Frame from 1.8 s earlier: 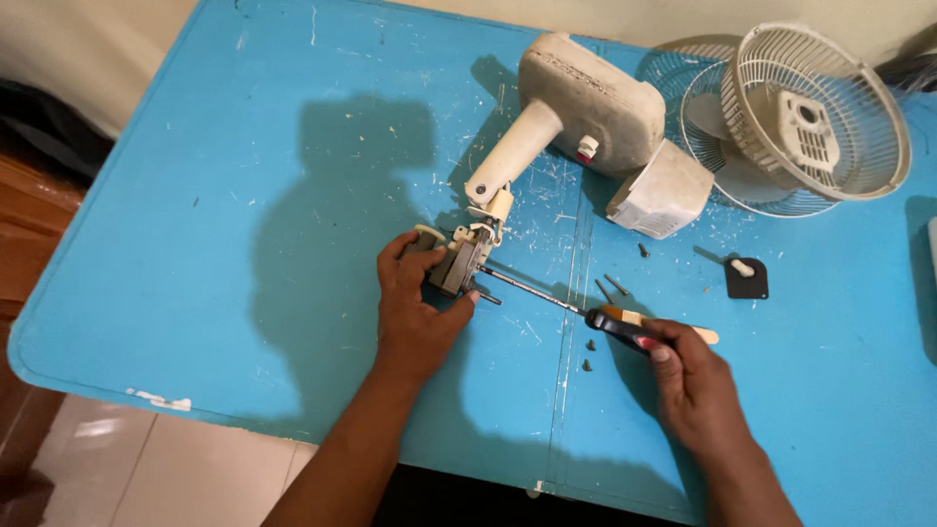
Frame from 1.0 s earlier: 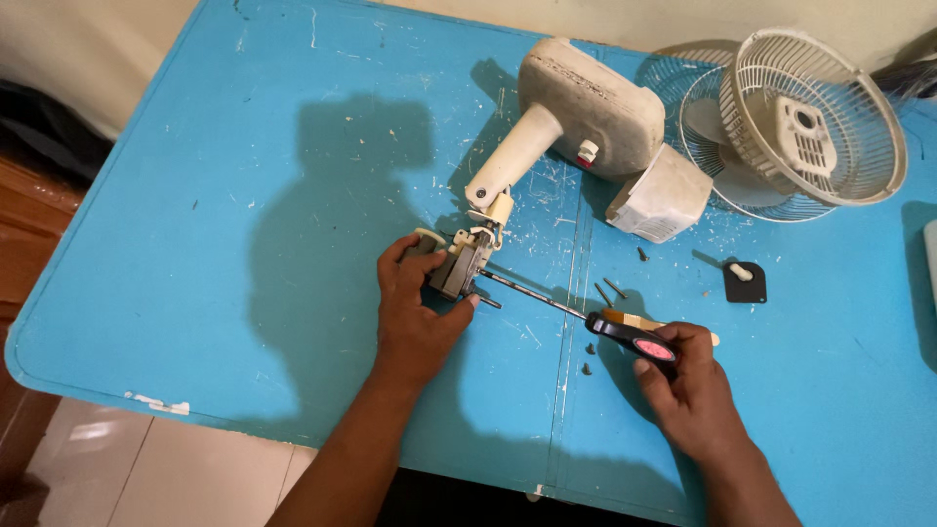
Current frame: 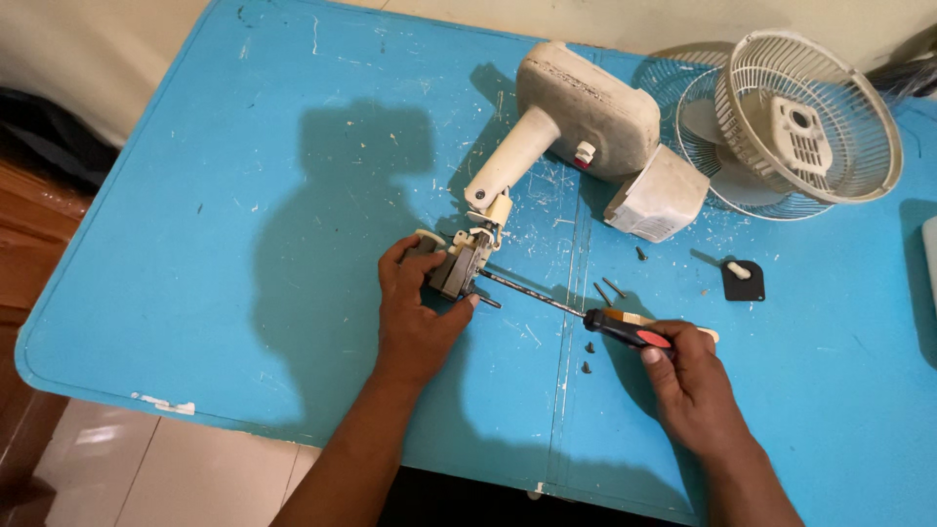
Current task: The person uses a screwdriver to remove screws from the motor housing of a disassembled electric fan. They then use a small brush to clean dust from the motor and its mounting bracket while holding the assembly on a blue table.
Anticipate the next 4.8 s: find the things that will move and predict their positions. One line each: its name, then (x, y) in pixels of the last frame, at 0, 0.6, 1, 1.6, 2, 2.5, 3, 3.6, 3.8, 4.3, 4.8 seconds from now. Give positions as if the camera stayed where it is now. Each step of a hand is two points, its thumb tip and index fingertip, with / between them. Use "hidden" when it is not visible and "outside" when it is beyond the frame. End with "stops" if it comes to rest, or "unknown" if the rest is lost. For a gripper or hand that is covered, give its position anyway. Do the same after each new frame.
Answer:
right hand: (647, 350)/(651, 329) (647, 350)/(654, 325) (645, 349)/(663, 328) (650, 345)/(659, 331) (648, 351)/(670, 326) (645, 350)/(667, 324) (647, 353)/(671, 321) (649, 350)/(671, 321) (657, 345)/(663, 331) (652, 350)/(665, 326) (646, 352)/(672, 325)

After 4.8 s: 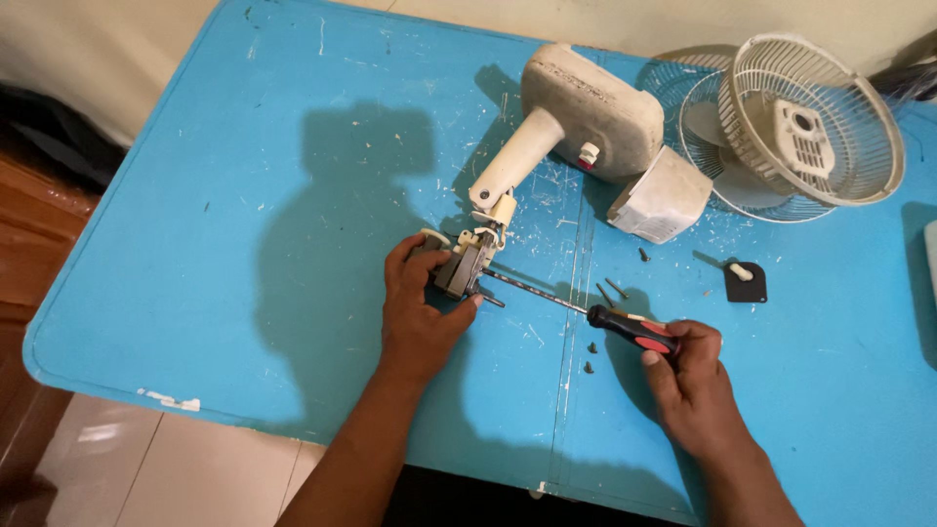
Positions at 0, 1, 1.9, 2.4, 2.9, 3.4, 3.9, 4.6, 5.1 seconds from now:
black and red screwdriver: (594, 315) (595, 314) (596, 312) (594, 316) (596, 314) (596, 311) (597, 313) (595, 314) (636, 303)
left hand: (475, 304)/(444, 256) (474, 300)/(444, 255) (476, 299)/(428, 241) (474, 301)/(446, 252) (475, 301)/(446, 252) (473, 300)/(446, 252) (472, 300)/(443, 252) (473, 299)/(445, 251) (472, 300)/(439, 243)
right hand: (651, 352)/(677, 325) (649, 343)/(654, 321) (649, 350)/(667, 324) (649, 340)/(649, 326) (656, 344)/(655, 333) (647, 349)/(658, 325) (646, 352)/(650, 327) (649, 341)/(650, 334) (687, 342)/(687, 333)

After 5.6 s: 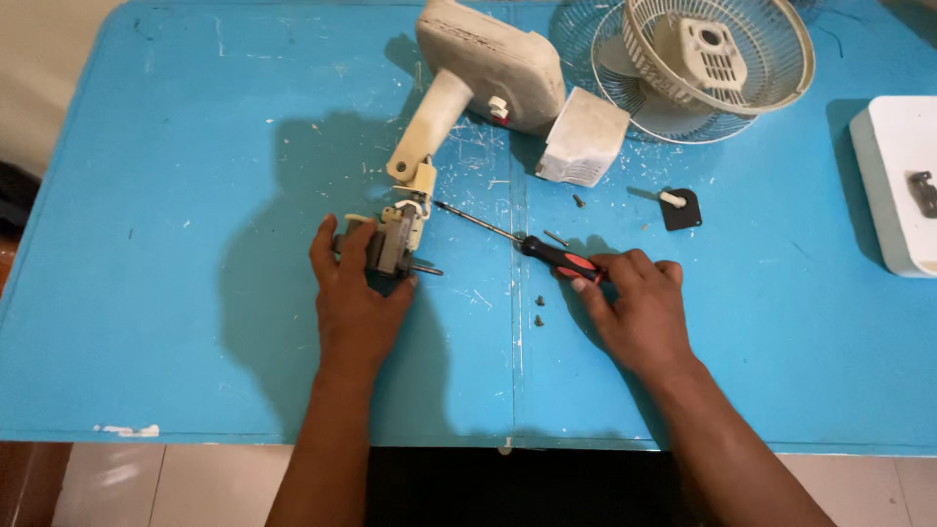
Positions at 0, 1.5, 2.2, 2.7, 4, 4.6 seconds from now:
black and red screwdriver: (527, 244) (498, 268) stops
long thin metal screw: hidden hidden (393, 318) (428, 255) (428, 256) (422, 261)
left hand: (412, 284)/(371, 225) (380, 259)/(365, 231) (365, 255)/(365, 225) (370, 260)/(366, 223) (376, 260)/(366, 223) (379, 260)/(366, 221)
right hand: (579, 284)/(593, 266) (398, 339)/(390, 313) (416, 321)/(411, 318) (440, 265)/(445, 243) (437, 259)/(440, 264) (435, 270)/(433, 265)

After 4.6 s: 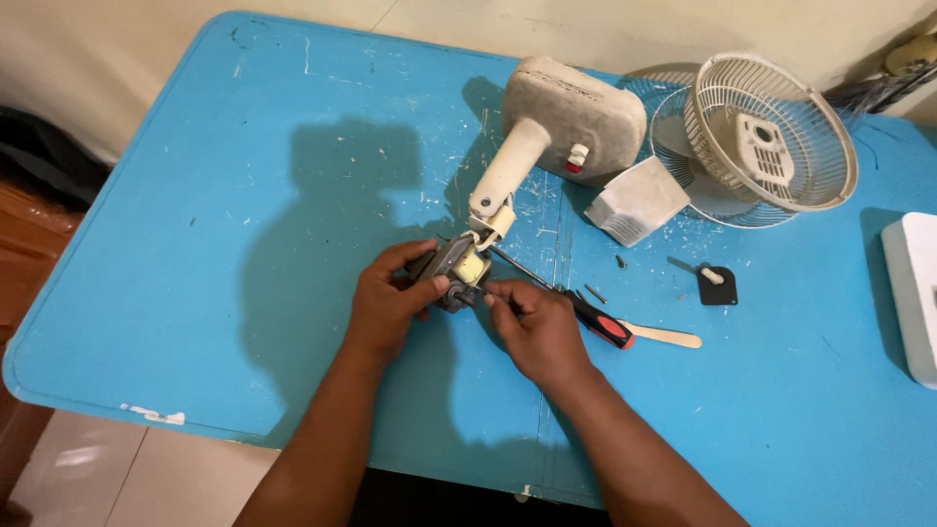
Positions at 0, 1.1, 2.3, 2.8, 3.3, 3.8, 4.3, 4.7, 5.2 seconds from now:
black and red screwdriver: (578, 305) (578, 305) (578, 305) (562, 303) (573, 295) (599, 319) (595, 319) stops
right hand: (491, 302)/(488, 297) (488, 298)/(487, 285) (494, 287)/(497, 271) (593, 331)/(609, 297) (609, 330)/(623, 307) (652, 339)/(672, 319) (648, 341)/(668, 320) (643, 338)/(663, 319) (665, 340)/(673, 330)

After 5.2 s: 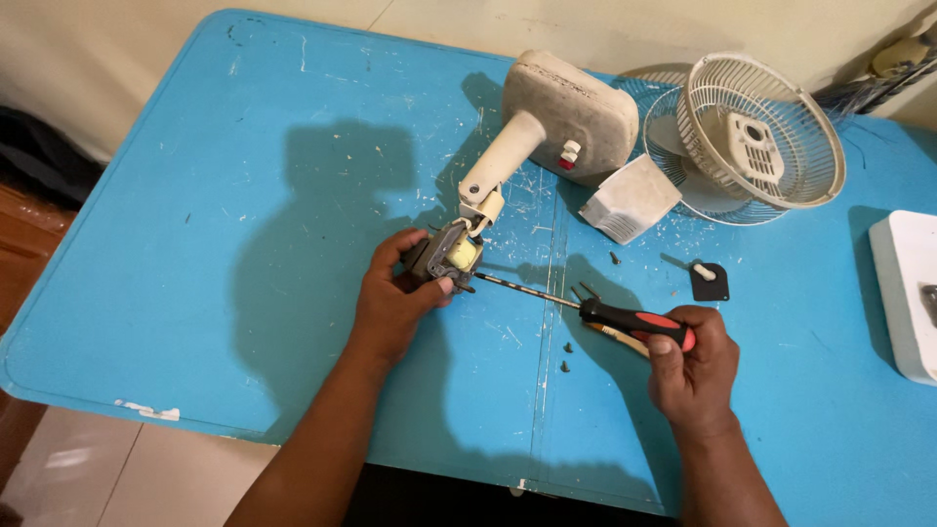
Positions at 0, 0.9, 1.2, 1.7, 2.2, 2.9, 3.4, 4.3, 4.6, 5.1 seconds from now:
right hand: (659, 332)/(667, 322) (665, 333)/(679, 311) (665, 316)/(662, 301) (660, 320)/(655, 309) (661, 317)/(661, 313) (654, 327)/(674, 306) (655, 325)/(669, 302) (663, 311)/(658, 310) (657, 327)/(669, 309) (655, 325)/(672, 303)

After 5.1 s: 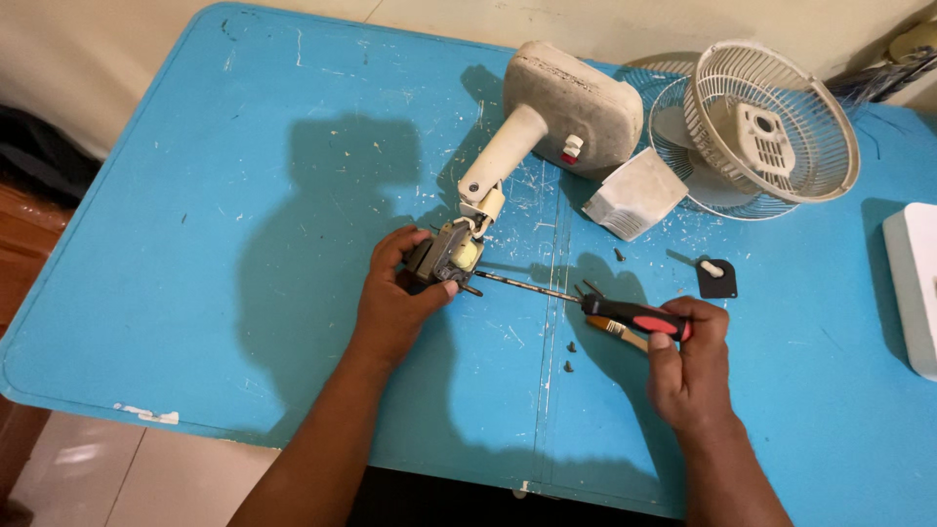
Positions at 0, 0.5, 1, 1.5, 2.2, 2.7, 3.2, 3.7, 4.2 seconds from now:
right hand: (661, 326)/(679, 303) (663, 332)/(680, 308) (668, 335)/(683, 316) (665, 343)/(684, 315) (668, 324)/(674, 307) (659, 340)/(679, 316) (658, 342)/(683, 318) (659, 327)/(677, 302) (659, 313)/(658, 301)

